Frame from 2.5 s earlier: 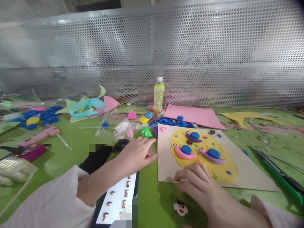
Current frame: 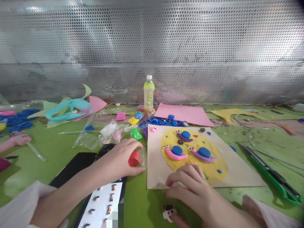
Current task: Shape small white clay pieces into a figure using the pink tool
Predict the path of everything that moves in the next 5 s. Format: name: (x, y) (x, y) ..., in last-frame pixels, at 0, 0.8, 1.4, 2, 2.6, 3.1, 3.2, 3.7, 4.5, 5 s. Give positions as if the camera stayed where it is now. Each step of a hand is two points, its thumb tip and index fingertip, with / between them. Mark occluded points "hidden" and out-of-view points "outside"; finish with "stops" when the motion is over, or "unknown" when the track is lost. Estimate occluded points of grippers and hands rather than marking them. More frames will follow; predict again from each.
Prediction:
bag of red clay: (135, 158) (122, 126) (123, 140) stops
bag of white clay: (108, 130) (111, 120) (101, 113) (154, 157) (166, 172) (169, 160) (170, 163) (168, 162) (124, 125) (110, 130)
small white clay piece: hidden hidden hidden hidden hidden hidden hidden hidden (186, 140) (180, 153)
left hand: (144, 169)/(142, 151) (120, 120)/(118, 112) (111, 114)/(105, 105) (162, 174)/(162, 145) (178, 182)/(175, 156) (174, 166)/(176, 146) (171, 162)/(175, 144) (168, 162)/(171, 146) (131, 128)/(127, 114) (111, 129)/(113, 119)
right hand: (173, 208)/(168, 202) (173, 197)/(164, 194) (179, 191)/(165, 190) (190, 183)/(179, 174) (167, 171)/(164, 172) (172, 158)/(168, 163) (172, 158)/(166, 162) (172, 154)/(172, 166) (190, 137)/(184, 140) (178, 155)/(170, 150)

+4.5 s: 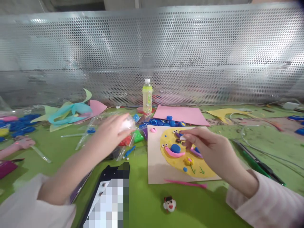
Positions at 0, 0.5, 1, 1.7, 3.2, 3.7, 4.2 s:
bag of white clay: (126, 125) (112, 131) (115, 130) hidden (116, 136) stops
small white clay piece: (182, 137) (178, 149) (172, 158) (170, 158) (170, 176) (171, 176) (179, 170)
left hand: (133, 128)/(128, 116) (113, 130)/(115, 121) (119, 131)/(118, 121) (133, 138)/(130, 121) (89, 167)/(86, 146) unknown
right hand: (186, 134)/(181, 137) (175, 151)/(169, 147) (175, 159)/(169, 162) (179, 160)/(168, 160) (172, 176)/(172, 178) (173, 178)/(172, 178) (179, 169)/(180, 174)

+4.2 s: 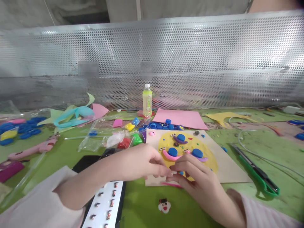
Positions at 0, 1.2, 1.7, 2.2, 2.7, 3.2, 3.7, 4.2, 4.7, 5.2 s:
small white clay piece: (172, 173) (178, 163) (177, 161) (178, 162) (176, 164) (175, 164) (175, 163) (175, 163) (174, 161) (159, 166)
left hand: (175, 174)/(166, 175) (180, 163)/(182, 168) (180, 162)/(184, 164) (179, 161)/(182, 164) (180, 163)/(179, 169) (172, 155)/(172, 164) (175, 163)/(176, 172) (177, 161)/(178, 169) (175, 160)/(177, 171) (160, 162)/(165, 171)
right hand: (172, 172)/(174, 177) (178, 165)/(174, 163) (179, 166)/(170, 158) (179, 165)/(175, 162) (178, 167)/(172, 163) (178, 166)/(174, 166) (178, 167)/(176, 167) (176, 167)/(173, 163) (175, 164)/(172, 164) (166, 176)/(159, 164)

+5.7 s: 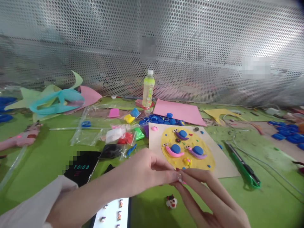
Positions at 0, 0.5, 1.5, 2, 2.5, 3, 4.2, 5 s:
small white clay piece: (181, 179) (182, 180) (175, 185) (175, 187) (177, 185) (171, 186) (173, 189) (173, 188)
left hand: (182, 176)/(180, 185) (187, 178)/(183, 182) (186, 192)/(183, 192) (183, 201)/(180, 196) (179, 181)/(176, 187) (175, 181)/(173, 185) (175, 184)/(173, 189) (177, 193)/(171, 196)
right hand: (183, 183)/(178, 177) (182, 184)/(181, 177) (179, 188)/(175, 179) (180, 194)/(174, 184) (180, 185)/(176, 182) (178, 194)/(172, 185) (177, 191)/(173, 185) (177, 194)/(170, 187)

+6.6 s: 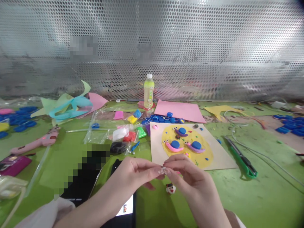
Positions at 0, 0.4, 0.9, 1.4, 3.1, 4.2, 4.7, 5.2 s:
small white clay piece: (163, 170) (162, 170) (162, 176) (167, 187) hidden (158, 207) (165, 218) (165, 212)
left hand: (165, 169)/(167, 170) (166, 169)/(167, 171) (166, 174)/(167, 179) (173, 184)/(174, 191) unknown
right hand: (167, 171)/(164, 171) (166, 171)/(162, 168) (170, 177)/(166, 170) (173, 186)/(172, 181) unknown

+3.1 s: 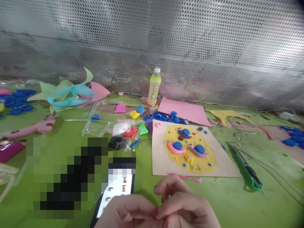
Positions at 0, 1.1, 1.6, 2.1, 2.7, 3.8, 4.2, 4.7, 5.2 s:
small white clay piece: hidden (160, 216) outside (166, 221) (164, 221) (175, 224) (175, 225) (175, 223) (174, 216)

